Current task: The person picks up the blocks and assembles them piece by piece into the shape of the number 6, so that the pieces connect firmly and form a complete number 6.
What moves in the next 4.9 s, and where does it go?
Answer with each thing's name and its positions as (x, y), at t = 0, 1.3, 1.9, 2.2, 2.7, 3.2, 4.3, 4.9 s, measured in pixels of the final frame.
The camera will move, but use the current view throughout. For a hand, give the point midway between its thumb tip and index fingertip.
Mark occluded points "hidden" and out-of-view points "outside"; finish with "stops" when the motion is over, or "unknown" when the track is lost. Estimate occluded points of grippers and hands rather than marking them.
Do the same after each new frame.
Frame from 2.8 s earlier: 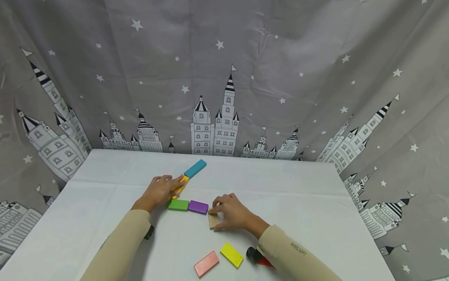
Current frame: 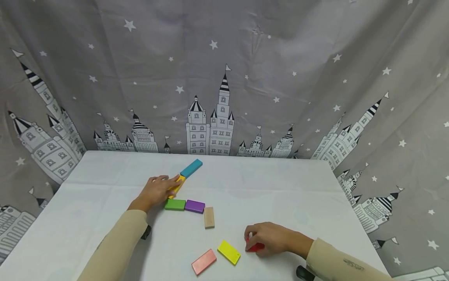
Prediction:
red block: (255, 245) (222, 231) (203, 238) (199, 241) (199, 241) (199, 240) stops
right hand: (242, 251) (208, 237) (190, 244) (186, 246) (186, 245) (187, 245) (216, 253) (219, 260)

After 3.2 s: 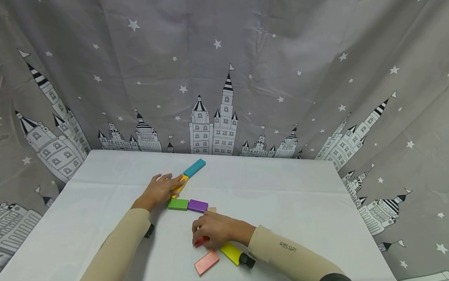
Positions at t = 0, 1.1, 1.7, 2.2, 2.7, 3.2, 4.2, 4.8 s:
lemon yellow block: (232, 253) (232, 253) (233, 252) (233, 251) (226, 243) (206, 236) (177, 241) (177, 241)
right hand: (190, 244) (219, 253) (222, 260) (220, 259) (214, 249) (195, 241) (168, 247) (165, 249)

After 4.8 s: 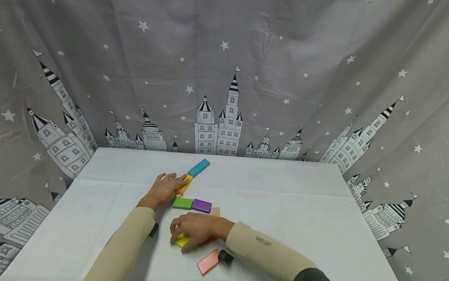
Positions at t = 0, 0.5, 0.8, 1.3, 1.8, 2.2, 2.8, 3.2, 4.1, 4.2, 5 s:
orange block: (209, 261) (209, 261) (209, 261) (209, 261) (209, 266) (209, 268) (205, 270) (202, 266) (180, 232) (177, 228) (169, 226)
right hand: (169, 247) (170, 248) (172, 248) (181, 251) (196, 269) (199, 270) (195, 272) (190, 269) (166, 234) (163, 230) (155, 220)

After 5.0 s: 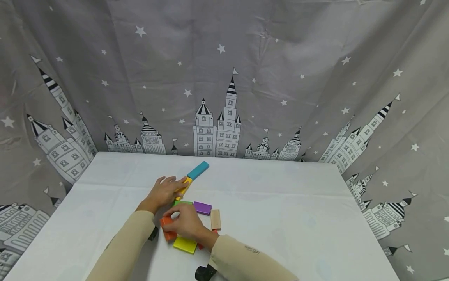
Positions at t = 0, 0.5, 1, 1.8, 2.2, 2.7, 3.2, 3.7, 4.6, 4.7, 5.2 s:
right hand: (155, 223) (155, 225) (153, 233) (154, 238) (154, 238) (163, 236) (171, 242) (174, 246) (176, 242) stops

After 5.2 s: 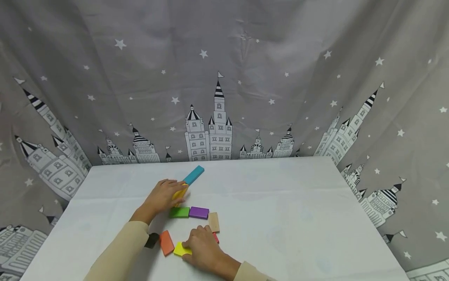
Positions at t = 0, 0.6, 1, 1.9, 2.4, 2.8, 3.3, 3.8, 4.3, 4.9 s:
orange block: (166, 243) (166, 243) (167, 244) (164, 241) (159, 235) (159, 230) (160, 224) (162, 219) stops
left hand: (178, 193) (162, 226) (163, 243) (160, 242) (152, 236) (150, 231) (152, 226) (152, 219) (153, 217) (154, 215)

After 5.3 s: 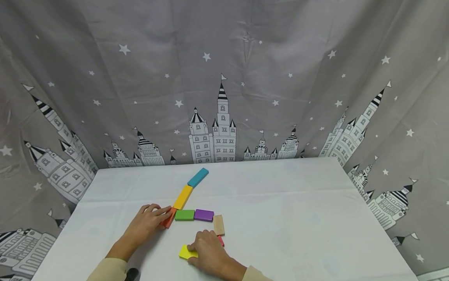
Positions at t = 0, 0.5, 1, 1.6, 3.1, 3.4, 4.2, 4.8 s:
lemon yellow block: (188, 253) (189, 253) (189, 253) (189, 253) (178, 254) (171, 251) (159, 241) (160, 241)
left hand: (159, 218) (163, 218) (169, 212) stops
right hand: (178, 254) (178, 254) (179, 254) (179, 254) (168, 261) (161, 257) (151, 250) (149, 247)

